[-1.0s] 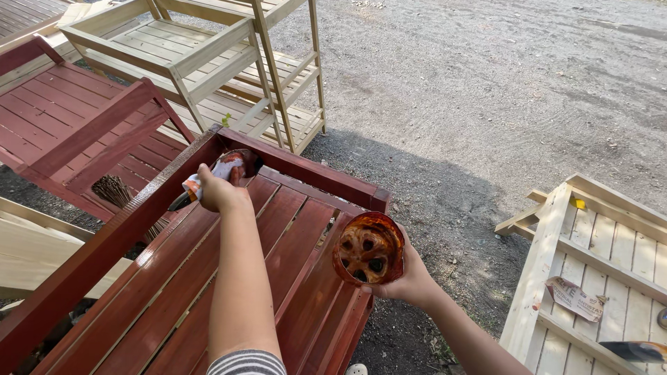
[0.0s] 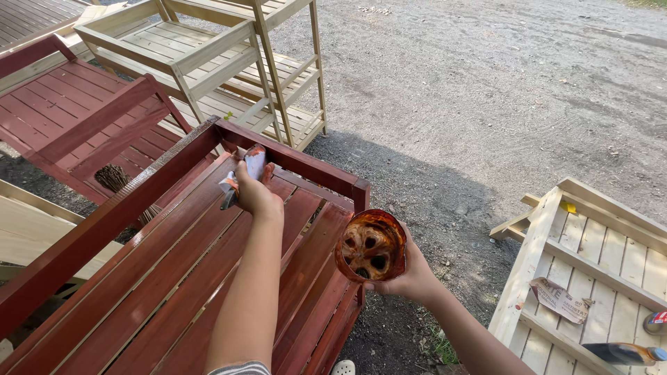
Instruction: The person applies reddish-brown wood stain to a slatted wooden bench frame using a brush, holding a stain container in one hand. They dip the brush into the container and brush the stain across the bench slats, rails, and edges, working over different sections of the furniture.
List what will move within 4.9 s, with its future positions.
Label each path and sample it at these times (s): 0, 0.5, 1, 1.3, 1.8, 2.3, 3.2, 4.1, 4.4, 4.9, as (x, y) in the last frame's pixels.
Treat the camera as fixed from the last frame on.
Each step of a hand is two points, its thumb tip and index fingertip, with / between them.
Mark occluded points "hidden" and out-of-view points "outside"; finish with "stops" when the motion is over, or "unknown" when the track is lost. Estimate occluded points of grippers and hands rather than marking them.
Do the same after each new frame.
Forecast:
paintbrush wrapped in white cloth: (244, 175) (260, 200) (328, 268) (350, 279) (353, 279) (255, 203) (199, 110) (337, 197) (344, 198) (247, 141)
stain-coated plastic container: (371, 247) (357, 247) (333, 260) (342, 269) (347, 261) (328, 241) (320, 226) (365, 242) (406, 210) (389, 170)
left hand: (240, 161)/(244, 162) (279, 196)/(271, 188) (332, 277)/(339, 255) (348, 279)/(356, 264) (350, 283)/(357, 268) (275, 213)/(259, 202) (199, 108)/(198, 103) (351, 200)/(346, 184) (365, 211)/(352, 188) (261, 143)/(245, 133)
right hand: (369, 286)/(382, 220) (353, 285)/(366, 225) (319, 299)/(339, 222) (325, 306)/(346, 229) (334, 301)/(349, 226) (322, 276)/(337, 220) (315, 258)/(332, 204) (382, 273)/(360, 215) (429, 240)/(396, 199) (404, 200)/(381, 163)

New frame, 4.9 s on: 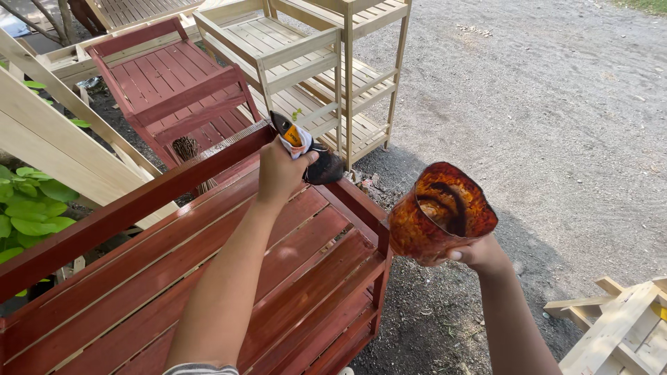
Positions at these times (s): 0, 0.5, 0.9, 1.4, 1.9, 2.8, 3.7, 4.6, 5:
paintbrush wrapped in white cloth: (303, 148) (261, 95) (239, 76) (238, 113) (137, 164) outside outside outside outside
stain-coated plastic container: (440, 215) (385, 217) (375, 222) (352, 217) (290, 226) (223, 255) (195, 279) outside outside
left hand: (316, 153)/(303, 140) (271, 104)/(260, 94) (249, 79)/(241, 72) (245, 110)/(235, 104) (148, 161)/(131, 159) outside outside outside outside
right hand: (448, 253)/(433, 203) (379, 261)/(384, 213) (369, 265)/(379, 214) (352, 259)/(356, 209) (297, 264)/(297, 210) (232, 292)/(229, 232) (209, 317)/(200, 255) outside/(218, 352) outside

